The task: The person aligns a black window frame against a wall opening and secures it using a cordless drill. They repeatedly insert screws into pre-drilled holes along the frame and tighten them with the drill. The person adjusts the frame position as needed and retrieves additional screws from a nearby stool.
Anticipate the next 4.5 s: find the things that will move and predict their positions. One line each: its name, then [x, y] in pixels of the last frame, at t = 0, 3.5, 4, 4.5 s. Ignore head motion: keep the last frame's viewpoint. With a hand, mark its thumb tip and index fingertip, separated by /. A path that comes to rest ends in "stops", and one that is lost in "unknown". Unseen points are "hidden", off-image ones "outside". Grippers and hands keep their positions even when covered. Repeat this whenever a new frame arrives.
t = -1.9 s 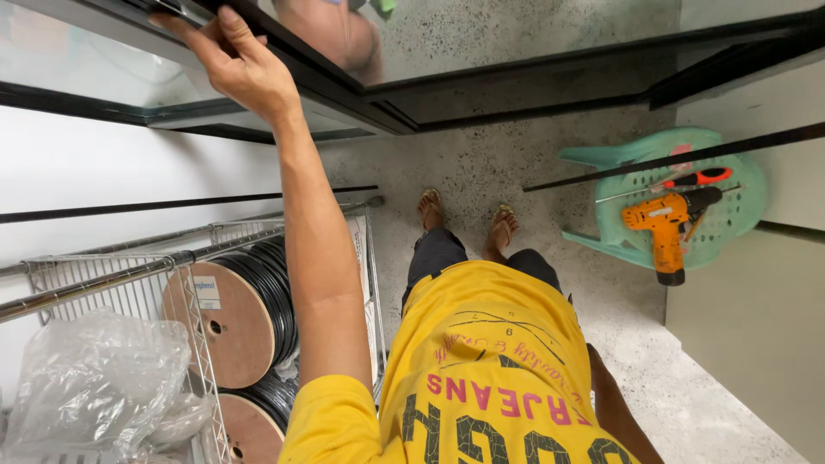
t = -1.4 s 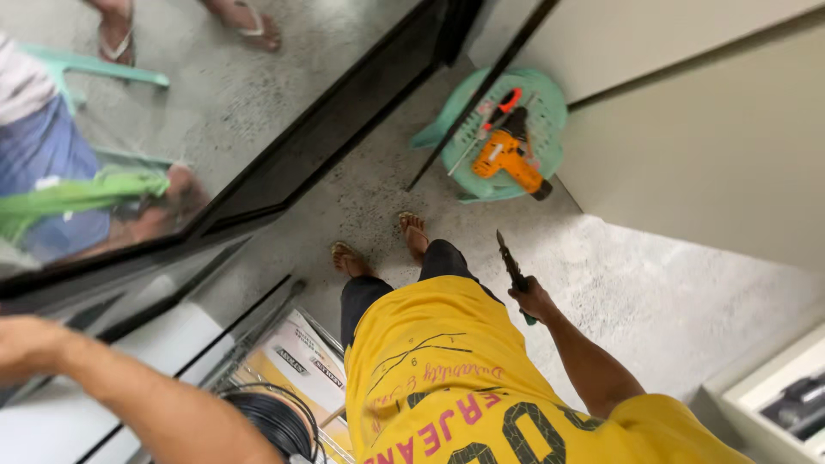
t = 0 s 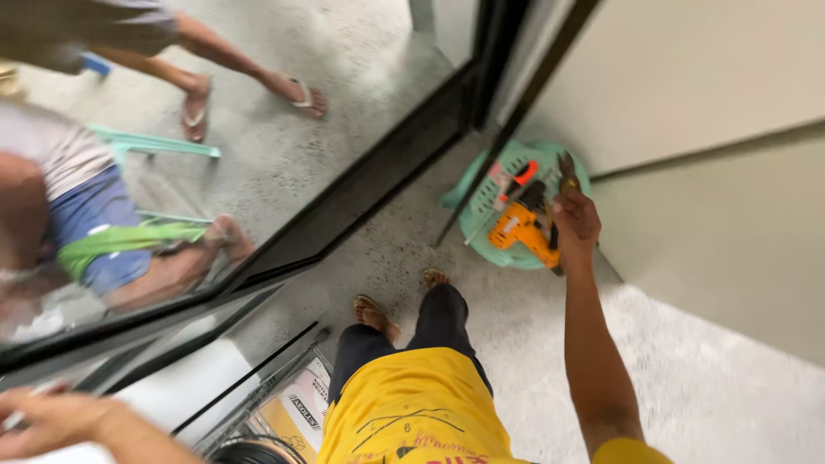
black-framed glass door panel: [129, 335] hidden outside [7, 352]

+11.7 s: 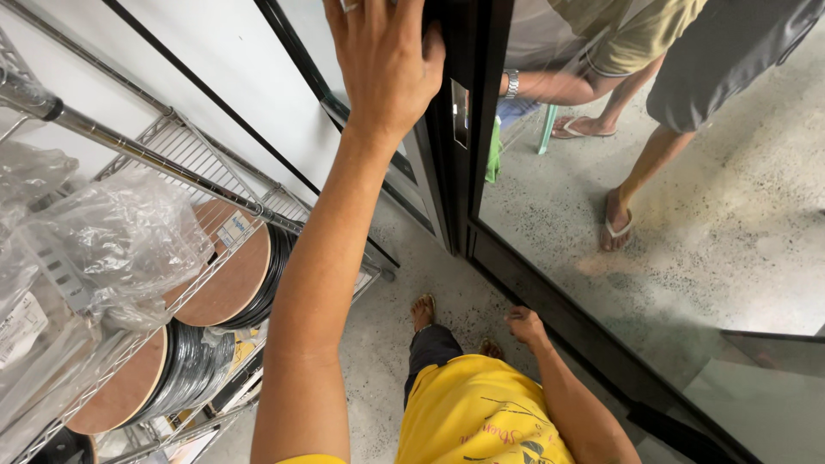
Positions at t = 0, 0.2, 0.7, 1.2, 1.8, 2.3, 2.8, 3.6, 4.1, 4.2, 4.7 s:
black-framed glass door panel: [467, 90] [463, 93] [461, 86] [463, 70] [461, 67] [464, 74] [471, 67] [484, 62] [467, 54] [465, 55] [465, 76]
left hand: [427, 26]/outside [421, 42]/outside [424, 55]/[404, 4] [432, 54]/outside [428, 51]/outside [433, 50]/outside [440, 52]/outside [451, 59]/[395, 1] [443, 67]/[386, 4] [442, 67]/[398, 7] [433, 65]/[409, 11]
right hand: [496, 309]/[503, 302] [494, 309]/[502, 300] [499, 311]/[507, 303] [505, 317]/[511, 310] [504, 314]/[511, 307] [496, 302]/[501, 293] [425, 187]/[474, 134] [418, 121]/[489, 100] [405, 133]/[485, 112] [399, 152]/[478, 124] [476, 346]/[483, 324]

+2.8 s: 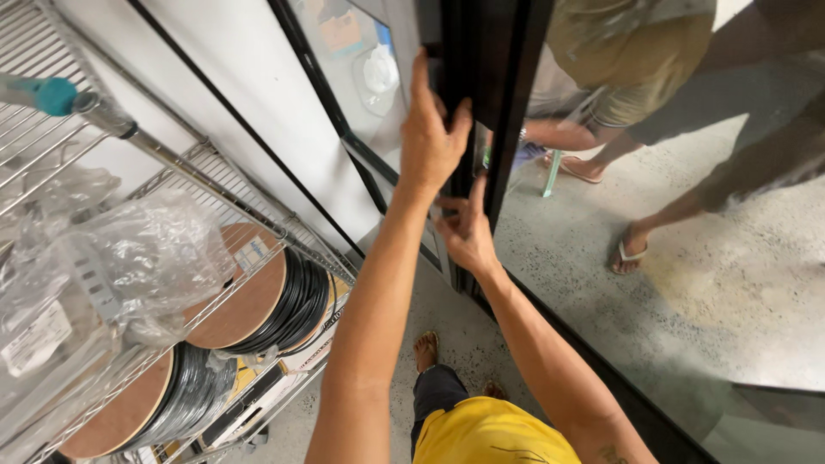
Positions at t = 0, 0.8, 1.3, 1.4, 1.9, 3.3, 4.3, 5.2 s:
black-framed glass door panel: [490, 116] [501, 113] [486, 105] [486, 106] [486, 123] [531, 109] [576, 142] [586, 137]
left hand: [464, 102]/[415, 52] [474, 109]/[429, 59] [466, 114]/[422, 61] [465, 115]/[433, 64] [457, 113]/[443, 68] [494, 136]/[438, 75] [440, 232]/[417, 190] [464, 197]/[453, 158]
right hand: [440, 221]/[488, 175] [438, 161]/[503, 145] [425, 170]/[499, 156] [419, 187]/[493, 166] [482, 383]/[488, 361] [436, 191]/[497, 161] [489, 178]/[537, 153] [493, 173]/[532, 162]

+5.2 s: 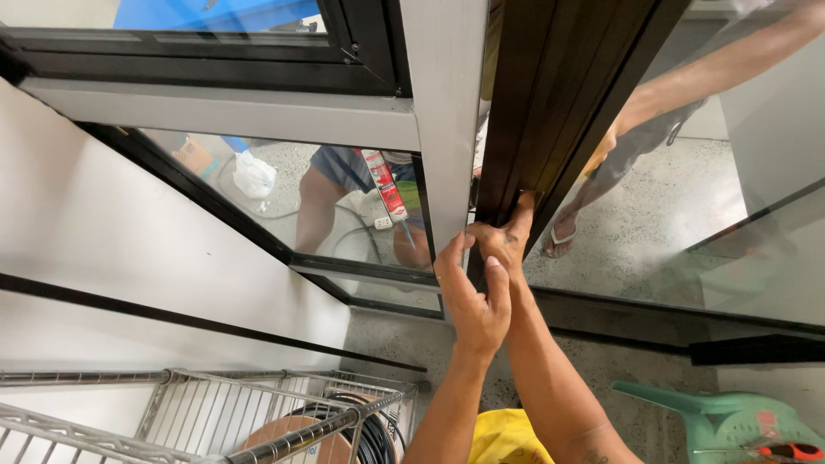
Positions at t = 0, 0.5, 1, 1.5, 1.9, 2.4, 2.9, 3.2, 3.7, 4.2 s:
black-framed glass door panel: [535, 148] [527, 139] [512, 161] [478, 149] [432, 118] [420, 73] [430, 95] [415, 96] [424, 150] [428, 174]
left hand: [494, 258]/[463, 230] [504, 189]/[507, 167] [497, 176]/[493, 140] outside outside outside outside outside [410, 114]/[364, 63] [441, 240]/[411, 239]
right hand: [473, 218]/[500, 191] [454, 241]/[509, 205] [459, 290]/[488, 247] [442, 297]/[460, 249] [421, 266]/[426, 223] [436, 199]/[433, 211] [448, 213]/[435, 223] [422, 227]/[399, 213] [432, 306]/[427, 248] [453, 308]/[436, 259]

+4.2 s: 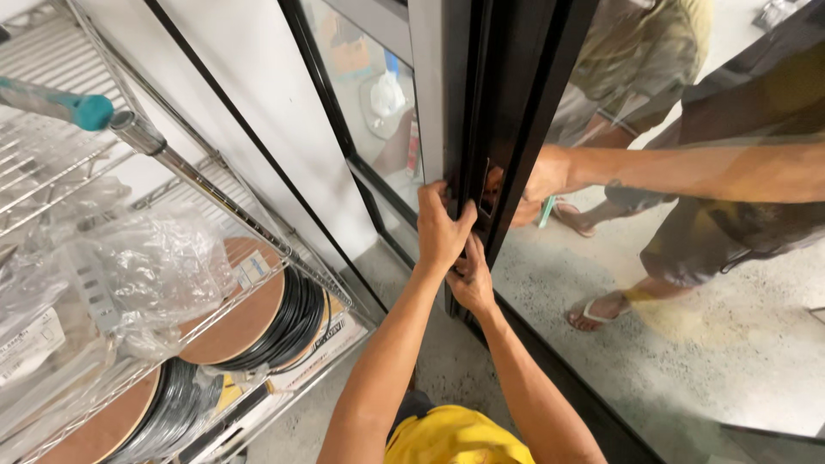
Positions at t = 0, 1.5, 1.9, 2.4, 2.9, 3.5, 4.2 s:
black-framed glass door panel: [500, 148] [468, 168] [465, 175] [486, 176] [525, 185] [509, 183] [470, 176]
left hand: [470, 203]/[447, 185] [460, 212]/[441, 212] [463, 218]/[454, 211] [464, 217]/[459, 209] [481, 217]/[450, 194] [475, 213]/[449, 195] [462, 202]/[440, 187]
right hand: [448, 270]/[463, 223] [419, 266]/[459, 231] [420, 269]/[456, 236] [427, 270]/[457, 238] [452, 272]/[472, 248] [435, 275]/[464, 242] [441, 303]/[456, 266]

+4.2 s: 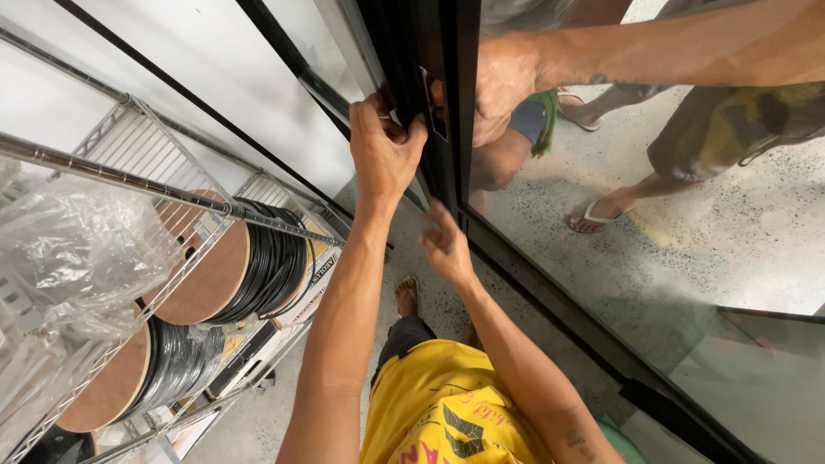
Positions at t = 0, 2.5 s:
black-framed glass door panel: [436, 77] [516, 267]
right hand: [416, 233]/[430, 189] outside

